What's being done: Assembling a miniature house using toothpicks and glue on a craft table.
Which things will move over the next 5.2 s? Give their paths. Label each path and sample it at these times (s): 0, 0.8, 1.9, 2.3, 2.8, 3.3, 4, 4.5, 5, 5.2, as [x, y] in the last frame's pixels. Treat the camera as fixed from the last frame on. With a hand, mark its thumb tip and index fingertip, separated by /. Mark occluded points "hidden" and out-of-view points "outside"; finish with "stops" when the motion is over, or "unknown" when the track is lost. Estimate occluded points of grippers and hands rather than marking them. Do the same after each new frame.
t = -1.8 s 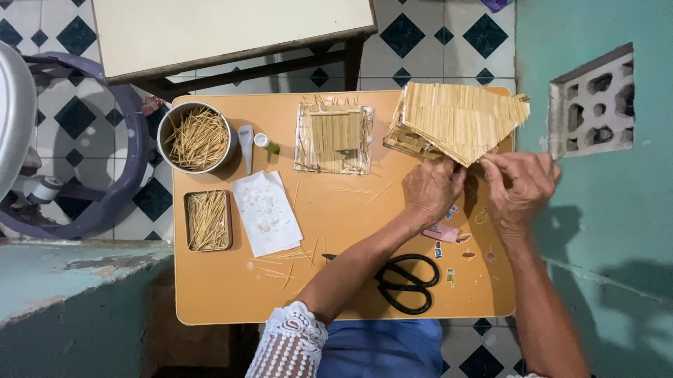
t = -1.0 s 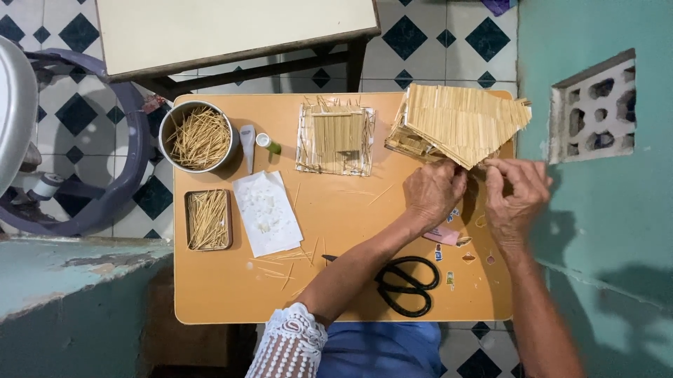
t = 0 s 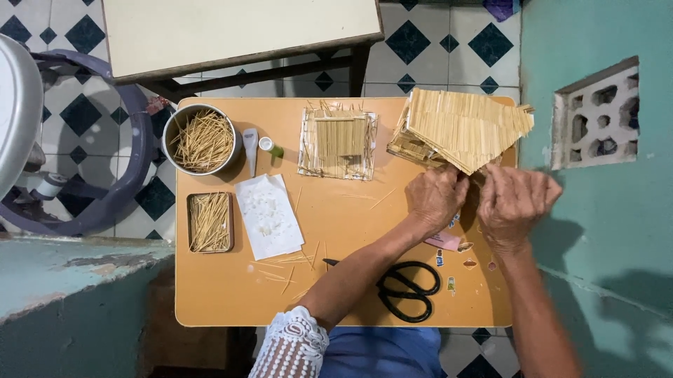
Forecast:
thin toothpick: [486, 168] [484, 166] [507, 168] [491, 167] [481, 169] [494, 165] [503, 178] [484, 174] [499, 165] [490, 169]
right hand: [501, 172]/[490, 164] [490, 170]/[497, 165] [523, 168]/[523, 169] [503, 166]/[505, 170] [490, 165]/[493, 170] [510, 163]/[507, 170] [517, 176]/[520, 178] [491, 175]/[497, 175] [510, 164]/[510, 166] [501, 169]/[504, 168]

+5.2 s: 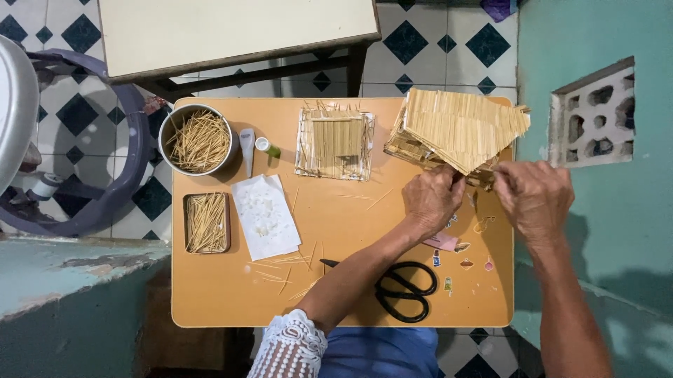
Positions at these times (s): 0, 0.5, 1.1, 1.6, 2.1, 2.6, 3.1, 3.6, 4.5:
thin toothpick: [487, 169] [479, 170] [477, 172] [478, 172] [475, 173] [497, 178] [502, 169] [487, 166] [506, 173]
right hand: [497, 169]/[500, 168] [490, 171]/[488, 167] [494, 173]/[488, 173] [491, 171]/[489, 171] [484, 176]/[486, 170] [512, 174]/[518, 176] [515, 161]/[518, 164] [496, 157]/[506, 159] [521, 165]/[531, 170]

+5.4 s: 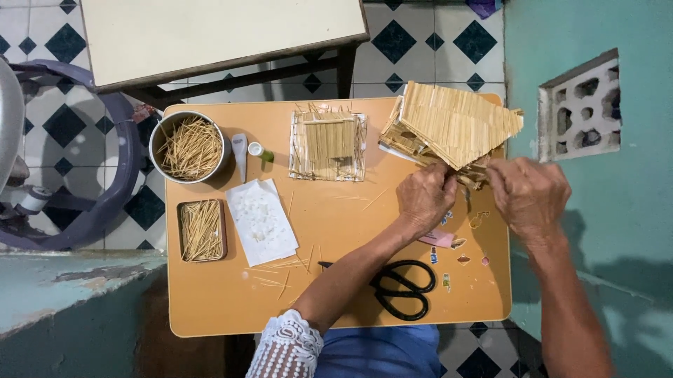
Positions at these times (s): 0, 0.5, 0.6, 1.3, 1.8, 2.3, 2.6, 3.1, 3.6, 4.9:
thin toothpick: [481, 168] [472, 173] [471, 173] [476, 177] [494, 178] [480, 178] [478, 178] [476, 177] [474, 174] [480, 170]
right hand: [493, 163]/[492, 167] [481, 175]/[485, 176] [478, 172]/[485, 172] [486, 176]/[488, 171] [512, 177]/[510, 173] [490, 174]/[494, 176] [490, 173]/[492, 173] [487, 172]/[489, 172] [491, 167]/[485, 168] [494, 169]/[490, 167]

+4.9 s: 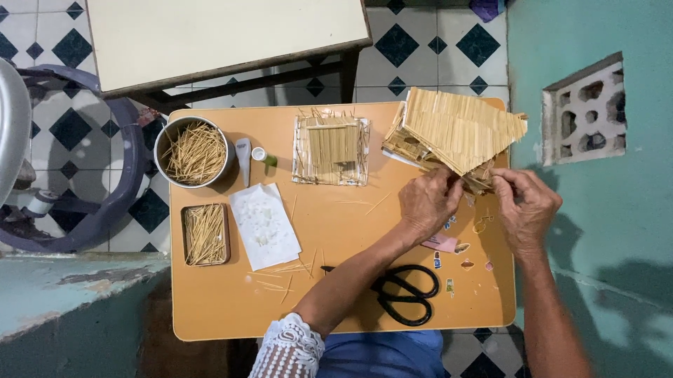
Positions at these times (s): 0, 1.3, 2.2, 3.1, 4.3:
thin toothpick: [485, 175] [507, 180] [473, 180] [483, 181] hidden
left hand: [459, 181]/[444, 182] [464, 182]/[446, 188] [461, 177]/[447, 176] [460, 180]/[445, 184] [331, 280]/[332, 271]
right hand: [498, 174]/[494, 172] [532, 178]/[530, 174] [486, 177]/[487, 179] [494, 179]/[497, 175] [345, 233]/[339, 227]

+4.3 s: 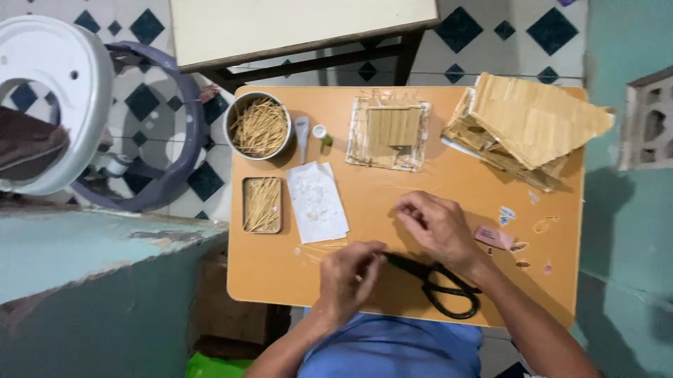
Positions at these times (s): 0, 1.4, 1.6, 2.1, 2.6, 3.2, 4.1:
thin toothpick: hidden hidden hidden hidden [381, 214] [427, 226] hidden
left hand: [383, 258]/[385, 250] [306, 234]/[305, 232] [318, 230]/[318, 230] [337, 219]/[327, 203] [380, 207]/[380, 207] [430, 217]/[424, 221] [490, 111]/[488, 112]
right hand: [399, 216]/[394, 209] [373, 186]/[368, 200] [376, 185]/[370, 197] [373, 207]/[373, 207] [394, 215]/[392, 217] [433, 231]/[435, 224] [569, 145]/[595, 137]

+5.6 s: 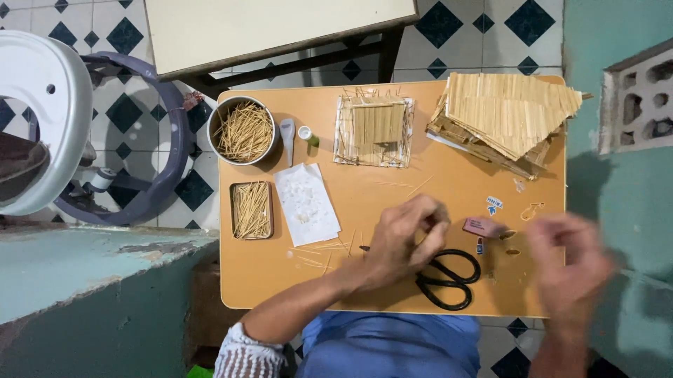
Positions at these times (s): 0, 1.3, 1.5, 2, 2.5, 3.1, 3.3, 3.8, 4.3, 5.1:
thin toothpick: hidden [410, 197] [384, 169] [374, 166] [371, 177] [388, 180] [396, 175] [399, 176] [394, 167] [398, 169]
left hand: [439, 221]/[440, 224] [379, 203]/[370, 179] [350, 185]/[333, 161] [348, 186]/[331, 155] [345, 188]/[336, 168] [377, 187]/[380, 176] [391, 176]/[394, 172] [384, 192]/[384, 178] [384, 191]/[380, 167] [386, 184]/[385, 160]
right hand: [537, 226]/[546, 218] [424, 189]/[424, 194] [401, 175]/[401, 175] [392, 175]/[393, 175] [393, 179]/[395, 180] [405, 179]/[404, 179] [405, 169]/[405, 171] [422, 166]/[420, 167] [418, 171]/[408, 165] [422, 171]/[414, 166]

